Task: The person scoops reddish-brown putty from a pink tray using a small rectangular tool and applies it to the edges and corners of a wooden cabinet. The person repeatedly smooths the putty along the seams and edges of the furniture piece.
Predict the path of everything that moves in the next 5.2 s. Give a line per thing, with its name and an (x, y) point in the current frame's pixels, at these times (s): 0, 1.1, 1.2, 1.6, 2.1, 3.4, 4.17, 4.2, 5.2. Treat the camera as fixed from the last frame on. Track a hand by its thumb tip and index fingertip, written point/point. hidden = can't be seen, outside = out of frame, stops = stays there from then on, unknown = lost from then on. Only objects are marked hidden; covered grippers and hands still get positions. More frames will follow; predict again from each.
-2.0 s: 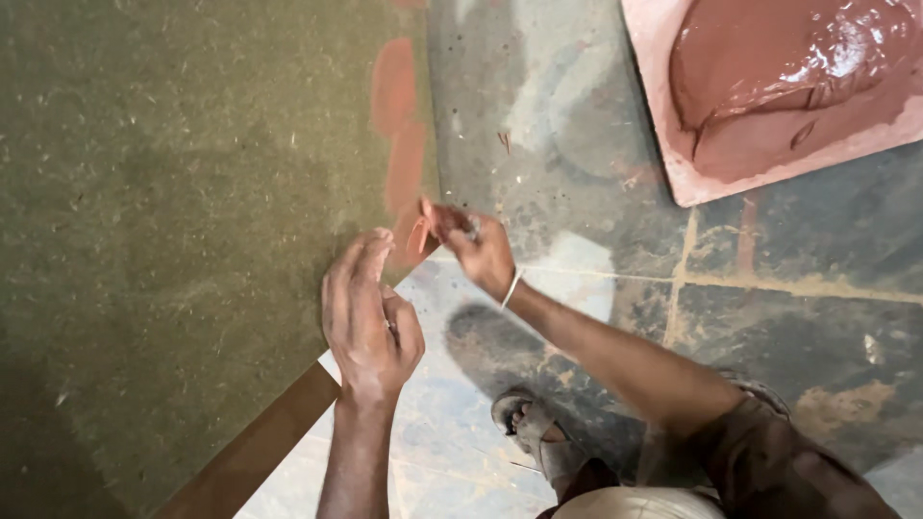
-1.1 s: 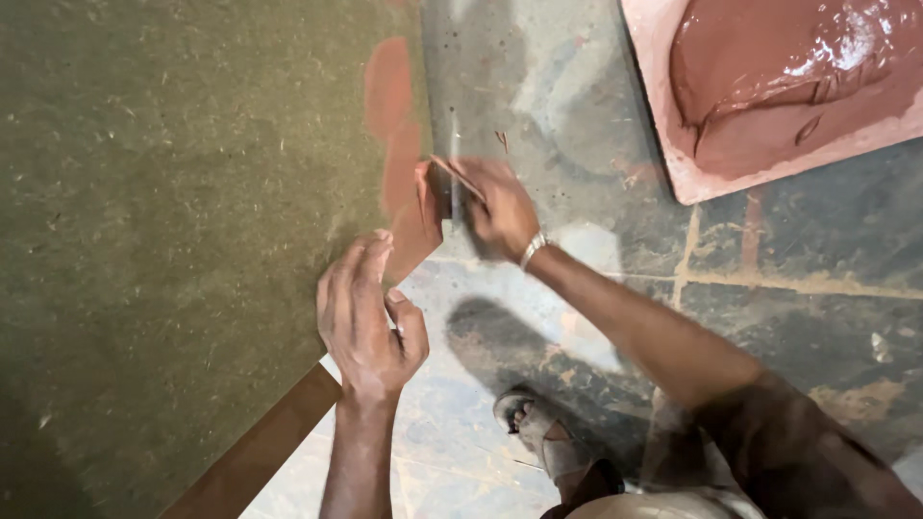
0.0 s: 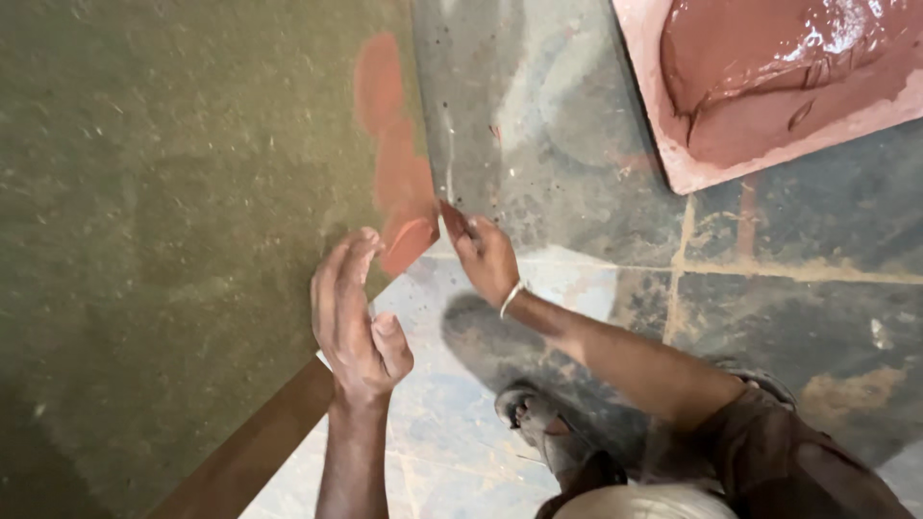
small rectangular putty scraper: (454, 222) (436, 208) (460, 131) (428, 235) (416, 188) (446, 212) (462, 198) (450, 201) (439, 181)
left hand: (383, 303)/(366, 237) (408, 261)/(381, 200) (411, 259)/(386, 201) (409, 266)/(385, 200) (405, 264)/(380, 206) (401, 283)/(380, 221) (437, 345)/(421, 295) (444, 359)/(430, 312) (673, 445)/(672, 372)
right hand: (460, 233)/(458, 227) (456, 212)/(432, 186) (466, 145)/(457, 114) (451, 239)/(417, 214) (425, 198)/(400, 166) (466, 239)/(442, 206) (485, 219)/(448, 201) (485, 222)/(444, 205) (441, 188)/(444, 199)

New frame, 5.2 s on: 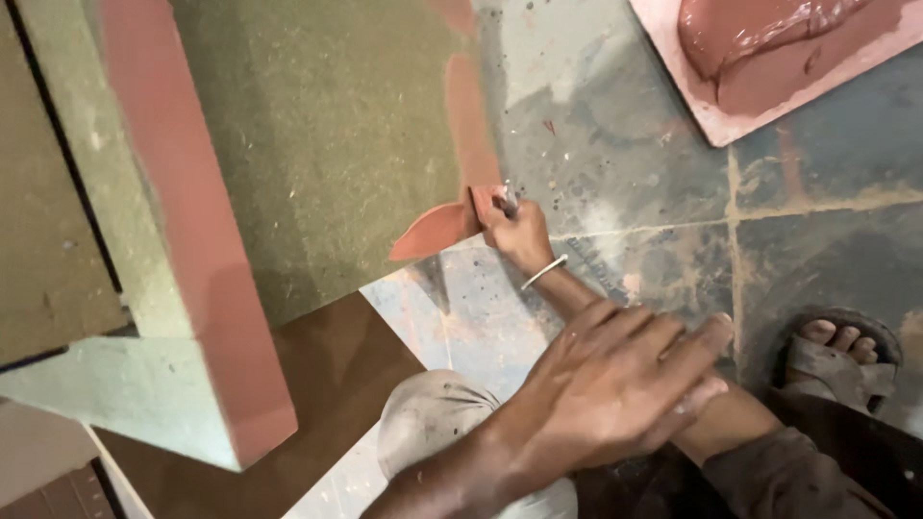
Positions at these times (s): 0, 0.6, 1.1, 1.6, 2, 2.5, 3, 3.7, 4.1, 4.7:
small rectangular putty scraper: (490, 205) (395, 216) (448, 192) (410, 129) (319, 239) (365, 99) (591, 60) (732, 174) (697, 161) (745, 170)
left hand: (716, 388)/(712, 325) (758, 475)/(770, 391) (748, 482)/(764, 425) (742, 491)/(763, 433) (627, 406)/(636, 350) (611, 437)/(613, 376) (700, 494)/(731, 416) (612, 366)/(617, 312) (628, 344)/(632, 297) (621, 341)/(624, 291)
right hand: (492, 210)/(493, 222) (393, 265)/(386, 225) (445, 195)/(453, 216) (448, 163)/(409, 115) (330, 262)/(288, 244) (388, 132)/(382, 91) (572, 66)/(564, 47) (750, 195)/(739, 175) (704, 184)/(692, 168) (743, 197)/(742, 183)

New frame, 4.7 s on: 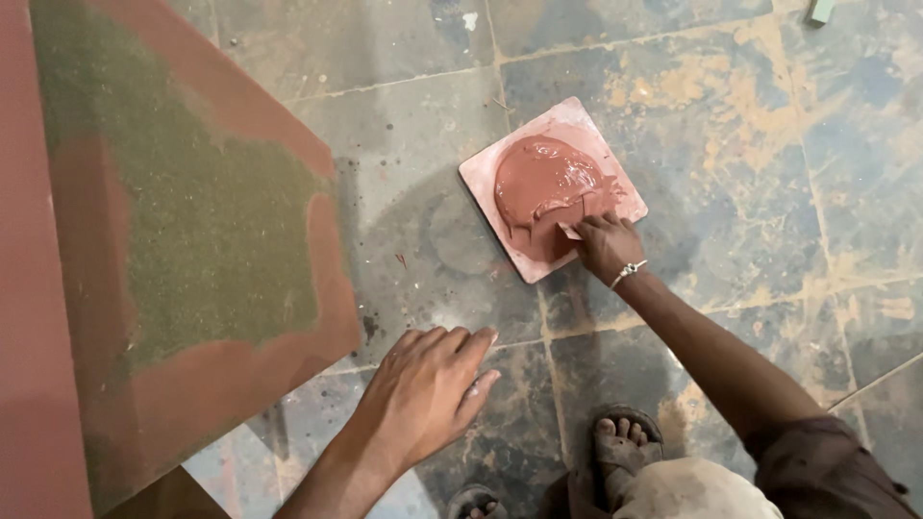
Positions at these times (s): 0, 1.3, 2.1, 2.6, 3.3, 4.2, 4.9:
small rectangular putty scraper: (570, 231) (619, 321) outside outside outside outside (182, 491)
left hand: (490, 375)/(487, 333) (585, 473)/(564, 449) outside outside outside outside outside
right hand: (573, 251)/(571, 240) (643, 317)/(621, 309) outside outside outside outside (208, 518)/outside

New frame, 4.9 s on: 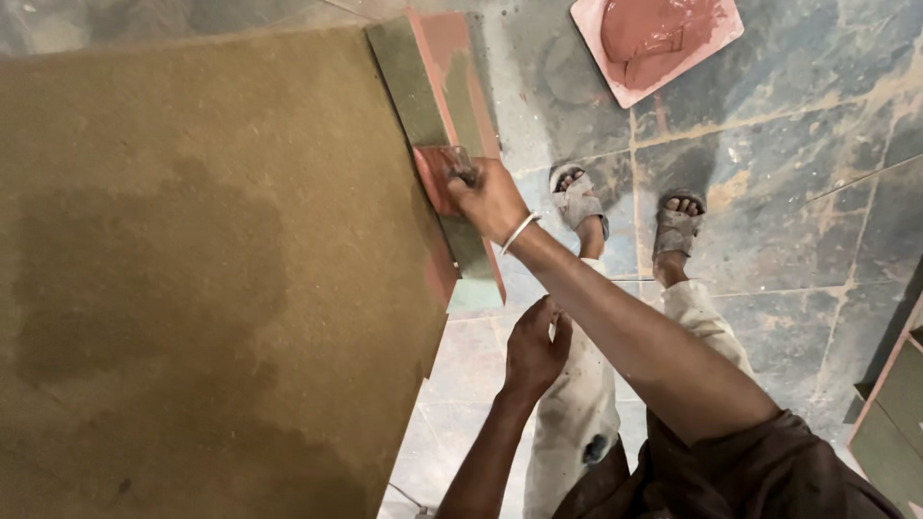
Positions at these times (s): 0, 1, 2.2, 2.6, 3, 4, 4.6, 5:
small rectangular putty scraper: (441, 176) (397, 142) (428, 176) (445, 158) (414, 101) (413, 291) (441, 283) (444, 282)
left hand: (566, 316)/(564, 302) (573, 316)/(569, 306) (570, 313)/(567, 295) (570, 317)/(569, 305) (574, 320)/(573, 304) (525, 366)/(515, 350) (527, 336)/(519, 324) (538, 336)/(530, 321)
right hand: (456, 185)/(458, 191) (409, 170)/(392, 136) (441, 185)/(446, 189) (448, 179)/(452, 176) (424, 116)/(434, 126) (448, 300)/(413, 302) (448, 282)/(438, 272) (467, 287)/(438, 277)

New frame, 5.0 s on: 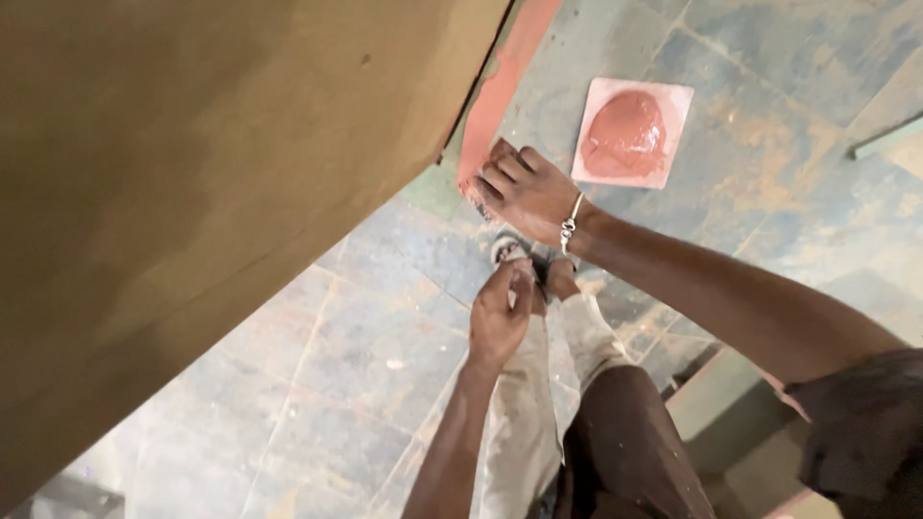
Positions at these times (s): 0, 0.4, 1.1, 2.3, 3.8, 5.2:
small rectangular putty scraper: (483, 185) (496, 92) (485, 175) (510, 81) outside (486, 109)
left hand: (527, 282)/(527, 266) (524, 285)/(522, 267) (510, 272)/(508, 255) (511, 283)/(507, 266) (546, 256)/(542, 240) (540, 264)/(535, 246)
right hand: (499, 202)/(483, 176) (495, 117)/(486, 116) (504, 186)/(496, 177) (516, 96)/(508, 85) outside (498, 119)/(482, 103)

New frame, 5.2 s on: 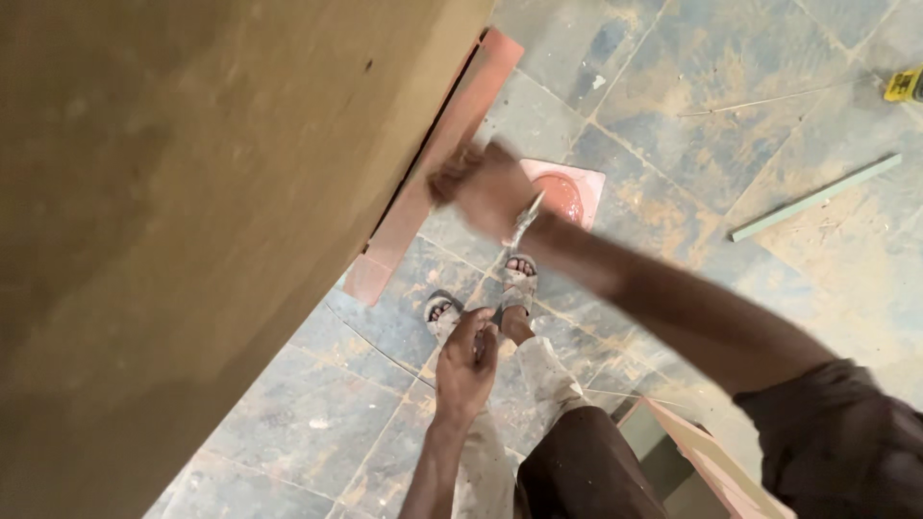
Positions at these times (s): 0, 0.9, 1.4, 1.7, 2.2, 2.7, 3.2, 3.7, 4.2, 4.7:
small rectangular putty scraper: (448, 177) (438, 185) (583, 243) (547, 232) (533, 259) (550, 253) (635, 226) hidden hidden hidden
left hand: (492, 327)/(488, 309) (496, 347)/(494, 329) (534, 295)/(534, 284) (533, 290)/(532, 280) (528, 287)/(527, 279) (527, 306)/(526, 298) (488, 296)/(492, 282) unknown
right hand: (459, 188)/(445, 171) (427, 195)/(426, 187) (587, 251)/(582, 245) (550, 243)/(547, 230) (531, 266)/(532, 252) (555, 256)/(554, 247) (641, 231)/(641, 203) unknown

